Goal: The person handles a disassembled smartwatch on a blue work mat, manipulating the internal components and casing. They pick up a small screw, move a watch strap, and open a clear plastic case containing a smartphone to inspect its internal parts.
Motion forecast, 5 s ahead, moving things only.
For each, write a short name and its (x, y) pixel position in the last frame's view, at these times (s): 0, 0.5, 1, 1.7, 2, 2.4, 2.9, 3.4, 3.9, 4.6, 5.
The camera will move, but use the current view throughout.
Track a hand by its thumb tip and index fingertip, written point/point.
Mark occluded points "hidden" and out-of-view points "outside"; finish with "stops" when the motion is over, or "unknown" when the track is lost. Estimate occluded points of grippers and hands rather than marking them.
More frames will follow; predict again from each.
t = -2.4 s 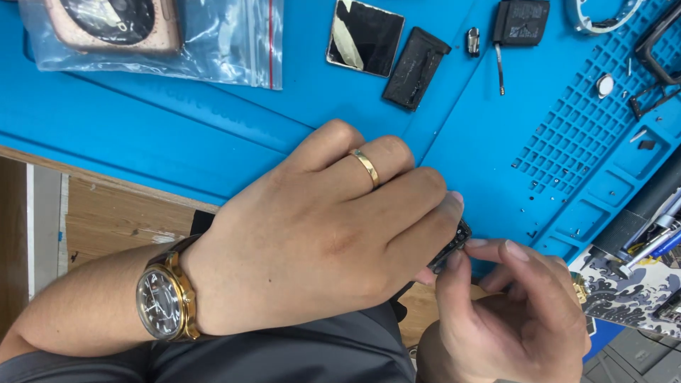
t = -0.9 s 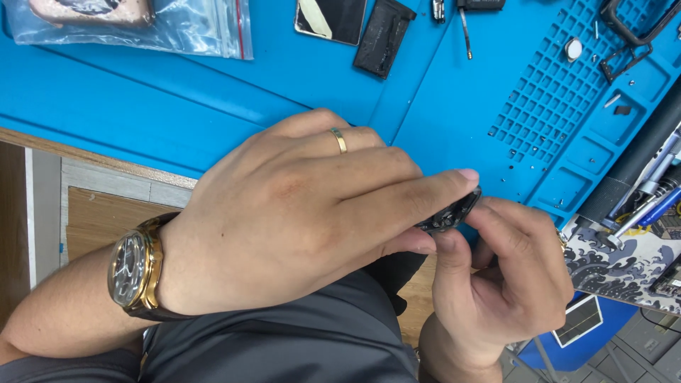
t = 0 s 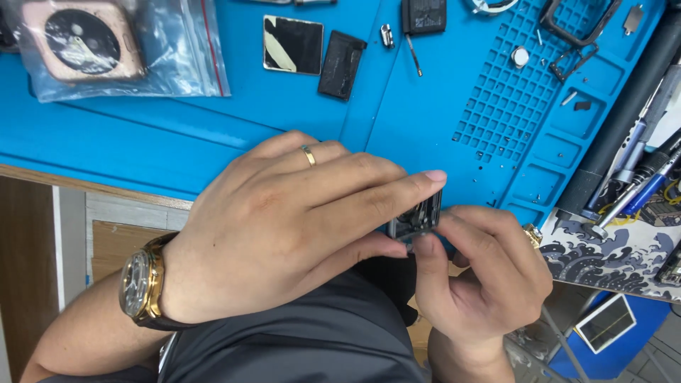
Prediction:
dark open smartwatch casing: (415, 216) (401, 142) stops
silver smartwatch with navy strap: hidden outside outside (211, 153) (180, 140) stops
square black watch display panel: (293, 45) (293, 45) (293, 45) (293, 45) (293, 45) (293, 45) (293, 45) (459, 44) (448, 67) stops
zip bag with rose-gold watch case: (117, 45) (117, 45) (117, 45) (117, 45) (117, 45) (117, 45) (117, 45) (117, 45) outside (514, 272) (495, 256)
left hand: (410, 243)/(434, 179) outside outside (196, 184)/(192, 94) (120, 214)/(123, 67) (320, 252)/(307, 162) (259, 266)/(244, 177) (83, 7)/outside outside (565, 289)/(581, 248) unknown
right hand: (430, 227)/(435, 224) (424, 209)/(426, 209) (432, 212)/(432, 212) (427, 211)/(430, 213) (426, 218)/(429, 217) (425, 229)/(427, 208) (305, 98)/(303, 24) (440, 46)/(455, 18) (544, 81)/(563, 20) (570, 289)/(558, 273) (571, 254)/(527, 244)

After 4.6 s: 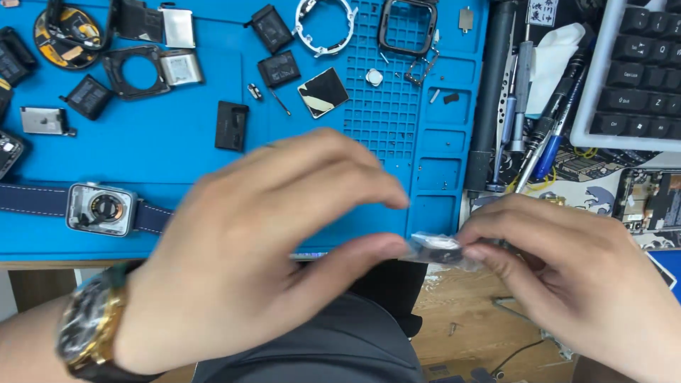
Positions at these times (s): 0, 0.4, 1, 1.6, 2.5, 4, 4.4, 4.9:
zip bag with rose-gold watch case: (438, 249) (434, 239) (441, 226) (448, 223) stops
right hand: (474, 251)/(464, 239) (489, 220)/(448, 221) (464, 223)/(426, 211) (417, 182)/(409, 176) (413, 198)/(400, 167) (413, 200)/(411, 174) (400, 174)/(432, 149) (407, 171)/(430, 153)

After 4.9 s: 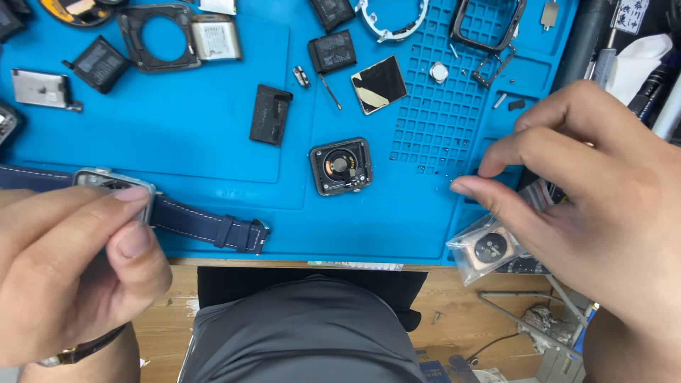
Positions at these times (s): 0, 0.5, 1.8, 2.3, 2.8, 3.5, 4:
opened smartphone with exposed battery: hidden hidden outside (664, 246) outside outside outside
left hand: (140, 222)/(141, 194) (77, 255)/(76, 213) unknown
right hand: (462, 187)/(492, 171) (246, 268)/(251, 235) outside outside outside outside unknown

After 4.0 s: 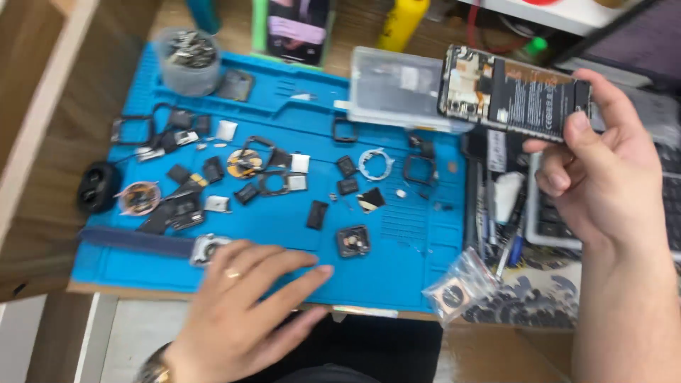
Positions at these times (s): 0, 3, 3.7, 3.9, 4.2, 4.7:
opened smartphone with exposed battery: (515, 96) (582, 287) (571, 286) stops
clear plastic hinged case: (402, 87) (402, 87) (399, 77) (398, 77) (411, 88) (336, 329)
black phone back cover: (409, 85) (409, 85) (425, 91) (417, 89) (446, 103) (355, 338)
left hand: (319, 306)/(321, 269) (252, 259)/(253, 232) (402, 130)/(418, 66) (394, 125)/(391, 70) (416, 162)/(431, 82) outside/(350, 310)
right hand: (572, 117)/(583, 77) (604, 299)/(630, 278) (670, 337)/(646, 307) (680, 344)/(650, 309) outside/(612, 367) (356, 360)/(345, 360)

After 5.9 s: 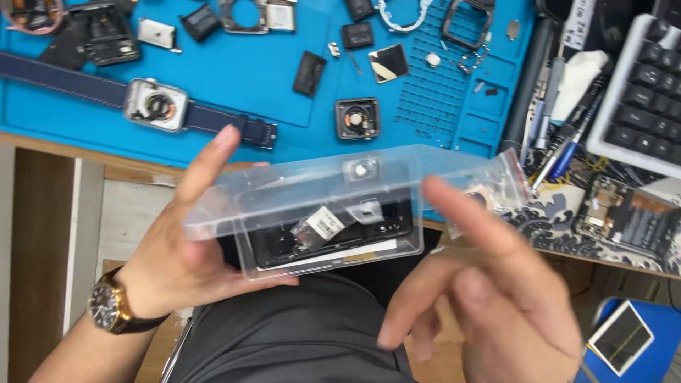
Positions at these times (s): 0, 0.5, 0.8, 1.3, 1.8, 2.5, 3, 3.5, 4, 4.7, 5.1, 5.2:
clear plastic hinged case: (325, 218) (259, 198) (247, 202) (255, 202) (256, 193) (327, 208) (288, 198) (273, 201) (246, 197) (266, 196) (270, 190) (271, 190)
small clear bag with barcode label: (321, 226) (292, 219) (322, 198) (325, 204) (478, 183) (417, 188) (381, 198) (383, 199) (378, 197) (379, 194) (373, 193) (372, 192)
black phone back cover: (330, 232) (255, 208) (246, 205) (242, 205) (256, 192) (316, 200) (323, 218) (324, 224) (323, 225) (318, 213) (313, 204) (268, 191)
left hand: (282, 281)/(226, 181) (297, 291)/(186, 169) (299, 292)/(186, 172) (301, 286)/(188, 180) (283, 314)/(197, 185) (285, 319)/(254, 171) (284, 316)/(239, 222) (285, 308)/(223, 224) (279, 316)/(217, 207) (299, 308)/(213, 182) (299, 302)/(212, 179) (299, 303)/(213, 177)
right hand: (450, 274)/(400, 198) (408, 260)/(404, 227) (351, 257)/(333, 221) (343, 213)/(328, 192) (481, 197)/(481, 183) (428, 187)/(433, 183) (397, 251)/(386, 195) (390, 258)/(397, 209) (389, 247)/(389, 187) (409, 222)/(390, 187) (388, 233)/(377, 197) (381, 236)/(370, 204)

